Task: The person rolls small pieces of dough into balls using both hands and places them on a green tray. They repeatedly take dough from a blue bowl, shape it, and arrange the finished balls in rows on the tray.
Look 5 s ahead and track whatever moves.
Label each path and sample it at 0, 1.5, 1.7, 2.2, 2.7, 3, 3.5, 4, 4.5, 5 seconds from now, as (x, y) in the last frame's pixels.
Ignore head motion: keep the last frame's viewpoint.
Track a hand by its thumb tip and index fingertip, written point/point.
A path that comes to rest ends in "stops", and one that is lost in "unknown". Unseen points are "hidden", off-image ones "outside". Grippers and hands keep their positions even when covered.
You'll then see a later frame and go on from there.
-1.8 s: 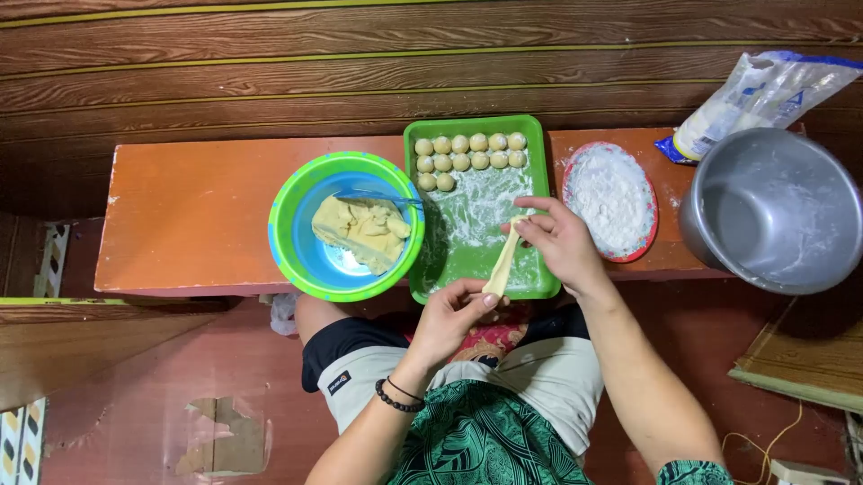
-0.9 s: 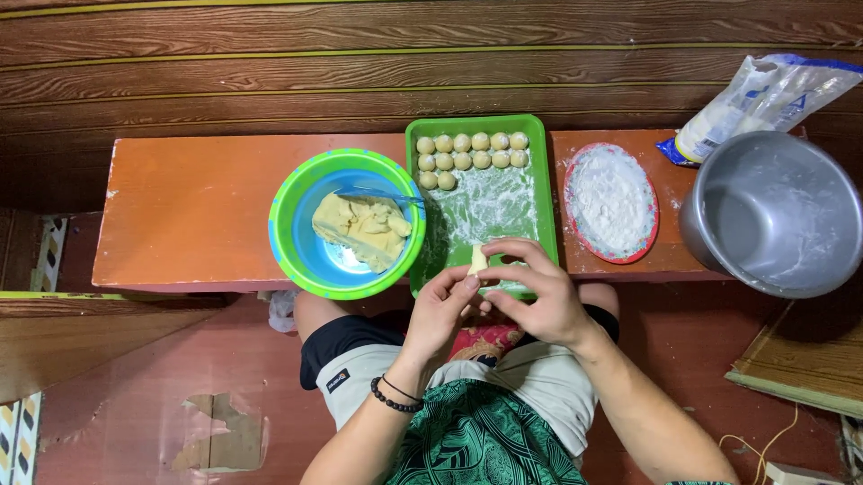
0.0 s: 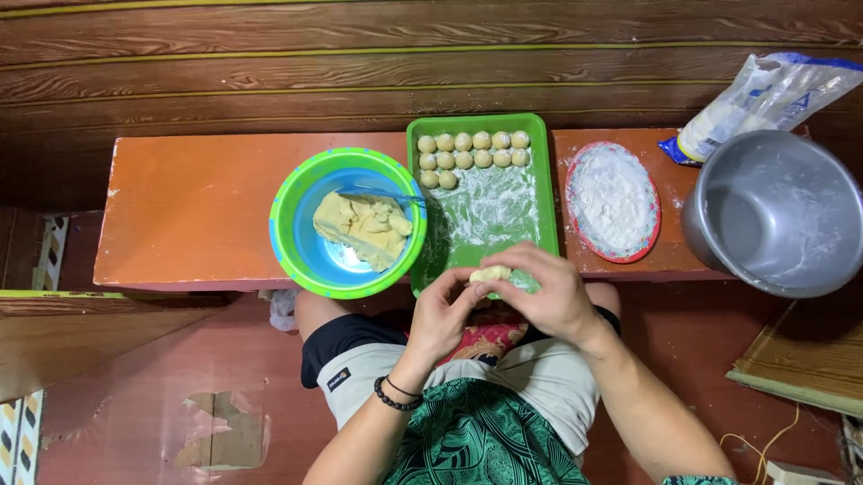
small piece of pale yellow dough: (489, 275) (504, 256) (493, 260) (484, 268) (491, 271) (493, 270) (497, 268) (492, 271) (500, 263) (508, 261)
right hand: (487, 285)/(482, 260) (528, 223)/(528, 205) (504, 245)/(505, 230) (510, 262)/(504, 232) (493, 277)/(484, 249) (494, 274)/(487, 233) (504, 262)/(497, 218) (492, 280)/(503, 254) (512, 244)/(512, 204) (525, 231)/(529, 197)

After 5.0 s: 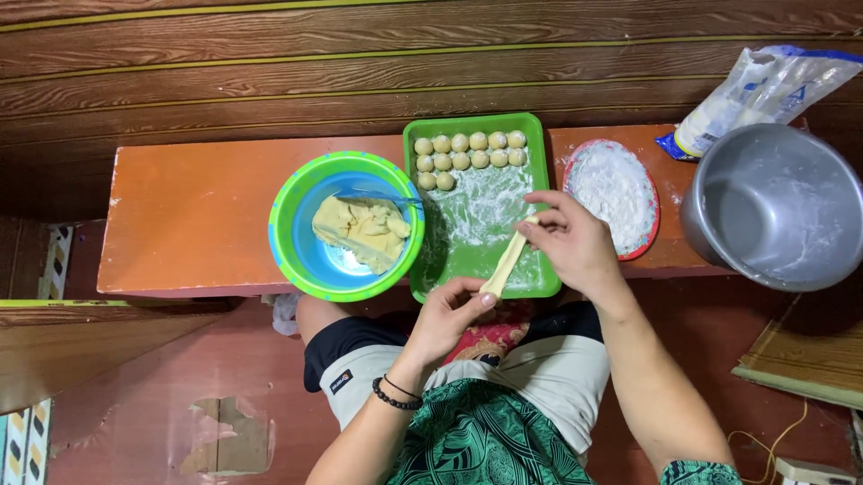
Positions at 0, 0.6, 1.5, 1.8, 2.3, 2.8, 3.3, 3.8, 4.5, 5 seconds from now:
small piece of pale yellow dough: (507, 260) (488, 268) (494, 267) (495, 268) (500, 263) (499, 257) (502, 256) (497, 252) (475, 260) (491, 276)
left hand: (493, 297)/(492, 284) (473, 278)/(488, 271) (489, 285)/(490, 273) (488, 288)/(492, 278) (486, 284)/(487, 269) (477, 282)/(483, 275) (475, 283)/(481, 272) (470, 282)/(474, 266) (474, 276)/(470, 255) (480, 285)/(483, 265)
right hand: (523, 229)/(526, 195) (482, 274)/(476, 233) (495, 268)/(490, 242) (505, 260)/(496, 235) (521, 245)/(512, 222) (523, 232)/(510, 215) (528, 228)/(523, 210) (532, 228)/(529, 213) (481, 279)/(467, 258) (493, 289)/(481, 253)

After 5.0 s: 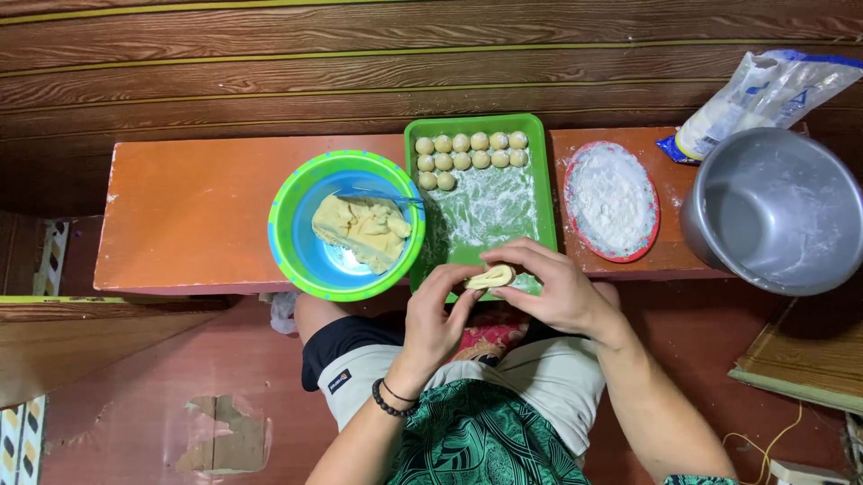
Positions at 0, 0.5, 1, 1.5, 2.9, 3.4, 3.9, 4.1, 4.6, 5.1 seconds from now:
small piece of pale yellow dough: (491, 278) (493, 270) (490, 264) (494, 256) (475, 264) (484, 269) (482, 276) (484, 280) (485, 267) (486, 260)
left hand: (479, 286)/(482, 267) (485, 290)/(483, 274) (466, 281)/(468, 267) (472, 285)/(474, 270) (467, 275)/(470, 261) (479, 282)/(479, 267) (471, 285)/(477, 284) (471, 283)/(477, 289) (483, 286)/(480, 277) (477, 277)/(486, 274)
right hand: (493, 291)/(481, 254) (511, 271)/(503, 227) (519, 254)/(511, 209) (518, 232)/(514, 192) (487, 262)/(485, 221) (485, 271)/(475, 252) (483, 285)/(470, 262) (481, 302)/(469, 270) (494, 261)/(485, 232) (486, 238)/(488, 225)

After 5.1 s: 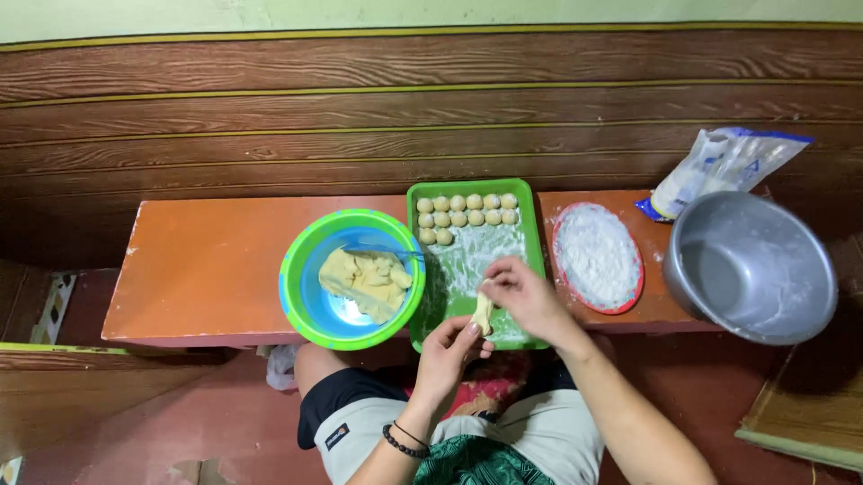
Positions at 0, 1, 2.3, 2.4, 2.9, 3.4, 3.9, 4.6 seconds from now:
left hand: (475, 325)/(484, 324) (481, 329)/(483, 321) (480, 330)/(479, 317) (481, 329)/(480, 316) (486, 336)/(483, 325) (475, 328)/(488, 319) (472, 327)/(482, 321) (462, 332)/(449, 285)
right hand: (483, 289)/(485, 277) (489, 277)/(486, 255) (482, 317)/(479, 299) (486, 309)/(483, 290) (489, 296)/(490, 279) (496, 281)/(497, 264) (477, 346)/(469, 321) (492, 329)/(500, 310)

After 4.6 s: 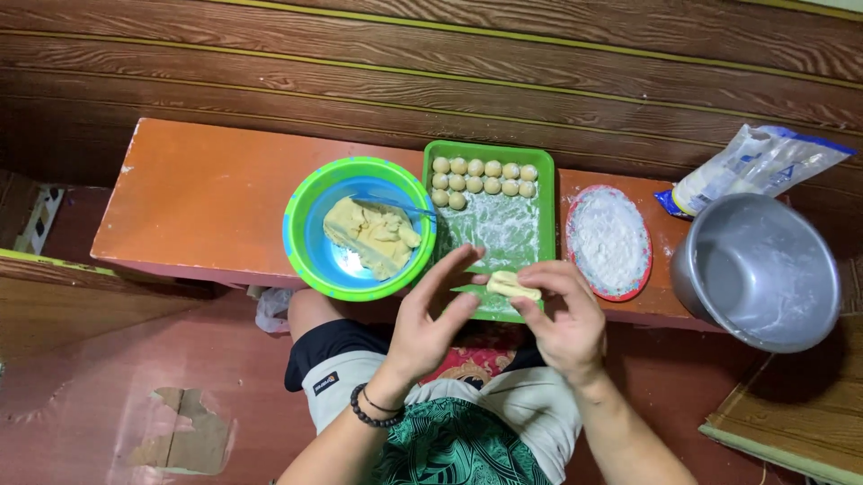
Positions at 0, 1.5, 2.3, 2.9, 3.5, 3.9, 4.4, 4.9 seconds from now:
small piece of pale yellow dough: (511, 286) hidden hidden hidden hidden hidden (459, 348) hidden
left hand: (477, 296)/(469, 247) (461, 258)/(499, 231) (472, 272)/(530, 253) (500, 304)/(516, 296) (507, 304)/(524, 305) (470, 269)/(527, 261) (469, 318)/(469, 335) (464, 326)/(458, 337)
right hand: (507, 297)/(518, 279) (449, 378)/(449, 282) (459, 382)/(462, 292) (488, 310)/(501, 248) (497, 312)/(512, 237) (450, 356)/(437, 286) (463, 221)/(470, 190) (458, 212)/(455, 193)

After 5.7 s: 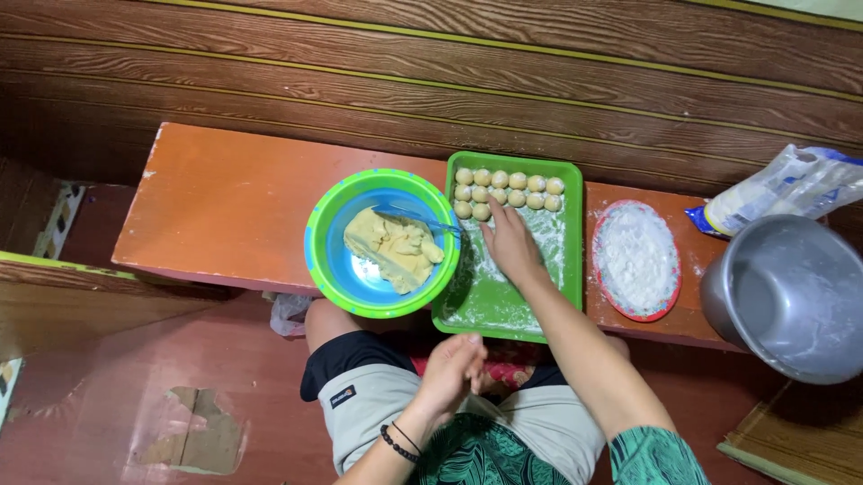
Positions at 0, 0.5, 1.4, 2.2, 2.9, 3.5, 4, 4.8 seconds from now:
small piece of pale yellow dough: hidden hidden (485, 362) (474, 366) (473, 368) (472, 344) hidden hidden
left hand: (480, 338)/(485, 356) (514, 333)/(522, 315) (490, 334)/(498, 345) (486, 339)/(487, 350) (483, 339)/(485, 353) (481, 316)/(485, 299) (515, 309)/(527, 296) (521, 316)/(517, 329)
right hand: (481, 224)/(489, 195) (501, 310)/(507, 253) (475, 236)/(478, 211) (465, 218)/(454, 202) (474, 222)/(478, 204) (493, 265)/(491, 248) (510, 297)/(519, 253) (500, 308)/(484, 275)

